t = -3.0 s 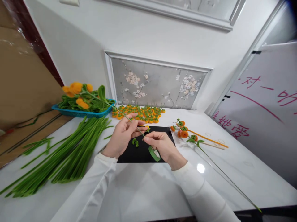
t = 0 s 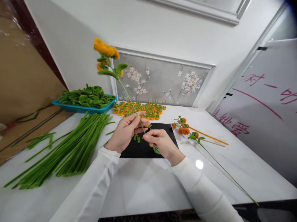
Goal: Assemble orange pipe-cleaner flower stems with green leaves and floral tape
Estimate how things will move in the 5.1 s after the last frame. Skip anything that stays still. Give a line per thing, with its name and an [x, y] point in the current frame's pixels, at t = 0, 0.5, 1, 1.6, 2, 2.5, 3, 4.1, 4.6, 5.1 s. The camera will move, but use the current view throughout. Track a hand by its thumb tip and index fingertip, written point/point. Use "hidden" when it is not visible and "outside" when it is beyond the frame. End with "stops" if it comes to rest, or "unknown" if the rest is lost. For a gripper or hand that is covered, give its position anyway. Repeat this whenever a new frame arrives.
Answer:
orange pipe-cleaner flower stem with leaves: [118, 78] [107, 75] [97, 86] [104, 54] [109, 96] [120, 92] [141, 87] [138, 97] [149, 71] [146, 79]
green floral tape roll: [157, 150] [156, 149] [155, 147] [154, 150] [152, 146] [154, 149] [152, 154] [150, 155] [150, 151] [151, 152]
left hand: [143, 118]/[146, 114] [142, 121]/[143, 110] [144, 120]/[140, 114] [142, 118]/[141, 108] [138, 115]/[135, 110] [137, 119]/[138, 110] [143, 123]/[146, 114] [145, 126]/[148, 114] [147, 122]/[148, 112] [145, 126]/[145, 122]
right hand: [144, 137]/[145, 139] [146, 137]/[146, 139] [144, 135]/[144, 137] [145, 138]/[144, 142] [144, 135]/[144, 138] [142, 143]/[143, 146] [136, 150]/[139, 153] [140, 152]/[139, 155] [137, 143]/[143, 146] [140, 146]/[138, 146]

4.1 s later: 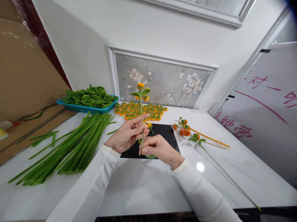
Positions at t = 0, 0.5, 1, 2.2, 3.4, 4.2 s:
orange pipe-cleaner flower stem with leaves: [141, 97] [152, 72] [149, 80] [130, 93] [132, 89] [127, 88]
green floral tape roll: [151, 155] [151, 151] [152, 153] [148, 147] stops
metal thread snips: [106, 146] [106, 146] [106, 146] [106, 146] [96, 154] [127, 169]
left hand: [146, 127]/[149, 114] [149, 122]/[150, 113] [146, 126]/[146, 122] [141, 134]/[143, 131] [139, 127]/[140, 121] [134, 124]/[136, 116]
right hand: [141, 152]/[140, 155] [138, 143]/[144, 146] [142, 147]/[139, 146] outside [98, 155]/[99, 139] [132, 159]/[121, 165]

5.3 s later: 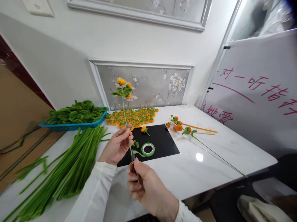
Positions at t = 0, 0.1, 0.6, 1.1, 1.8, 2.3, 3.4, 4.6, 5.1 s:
orange pipe-cleaner flower stem with leaves: [123, 97] [122, 97] [114, 101] [96, 100] [101, 81] [109, 88] [111, 96] [131, 97] [137, 98]
metal thread snips: [135, 167] [134, 167] [182, 153] [191, 155] stops
left hand: [130, 131]/[132, 124] [130, 131]/[131, 124] [130, 131]/[130, 124] [137, 131]/[136, 128] [136, 127]/[134, 123] [139, 125]/[140, 120] [136, 128]/[138, 127] [128, 110]/[133, 108] [143, 105]/[143, 109]
right hand: [135, 158]/[132, 170] [134, 157]/[132, 170] [183, 156]/[179, 150] [144, 153]/[143, 148] [138, 143]/[139, 148] [138, 141]/[146, 143] [147, 129]/[144, 133] [136, 130]/[134, 134] [153, 96]/[147, 88]

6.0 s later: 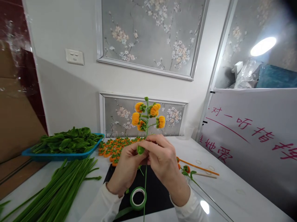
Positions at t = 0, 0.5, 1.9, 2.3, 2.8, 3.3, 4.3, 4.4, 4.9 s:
orange pipe-cleaner flower stem with leaves: [146, 136] [142, 136] [137, 134] [138, 137] [147, 139] [146, 139] [154, 143] [154, 143] [148, 139]
left hand: [152, 149]/[150, 153] [146, 145]/[146, 146] [140, 143]/[138, 145] [145, 148]/[137, 152] [151, 153]/[145, 159] [152, 151]/[144, 156] [160, 156]/[152, 161] [160, 156]/[153, 161] [155, 150]/[148, 156]
right hand: [148, 145]/[137, 144] [160, 139]/[156, 130] [158, 140]/[152, 137] [167, 134]/[162, 130] [169, 133]/[168, 120] [164, 134]/[162, 123] [165, 133]/[161, 132] [164, 133]/[162, 132] [174, 131]/[173, 123]

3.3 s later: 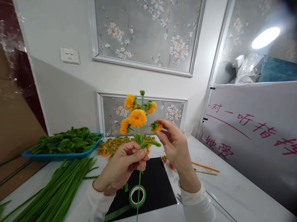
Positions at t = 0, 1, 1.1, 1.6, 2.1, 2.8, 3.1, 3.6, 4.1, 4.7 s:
orange pipe-cleaner flower stem with leaves: [142, 138] [150, 142] [150, 142] [144, 139] [148, 135] [147, 133] [145, 133] [149, 134] [148, 134] [143, 135]
left hand: [147, 150]/[140, 156] [156, 155]/[148, 161] [156, 155]/[149, 161] [150, 150]/[144, 155] [151, 151]/[149, 156] [150, 149]/[150, 152] [145, 147]/[146, 147] [143, 149]/[144, 148] [142, 150]/[144, 156] [150, 145]/[146, 149]
right hand: [160, 133]/[158, 121] [161, 131]/[158, 131] [160, 132]/[158, 131] [170, 130]/[169, 121] [148, 146]/[152, 127] [155, 143]/[150, 135] [151, 149]/[153, 128] [156, 144]/[149, 137] [149, 142]/[144, 137] [175, 135]/[173, 123]

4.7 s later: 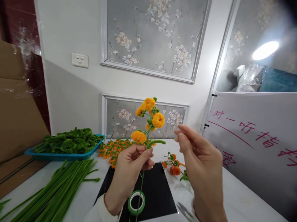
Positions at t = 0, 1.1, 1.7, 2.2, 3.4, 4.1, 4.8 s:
orange pipe-cleaner flower stem with leaves: [148, 138] [154, 138] [155, 138] [164, 138] [162, 139] [165, 142] [165, 144]
left hand: [154, 148]/[149, 152] [158, 152]/[153, 154] [154, 150]/[156, 162] [160, 152]/[162, 163] [159, 156]/[161, 159] [164, 158]/[165, 163] [159, 165]/[157, 174]
right hand: [180, 139]/[178, 127] [173, 137]/[172, 129] [186, 129]/[185, 119] [183, 132]/[186, 119] [178, 130]/[177, 125] [178, 136]/[175, 138] [189, 127]/[185, 123]

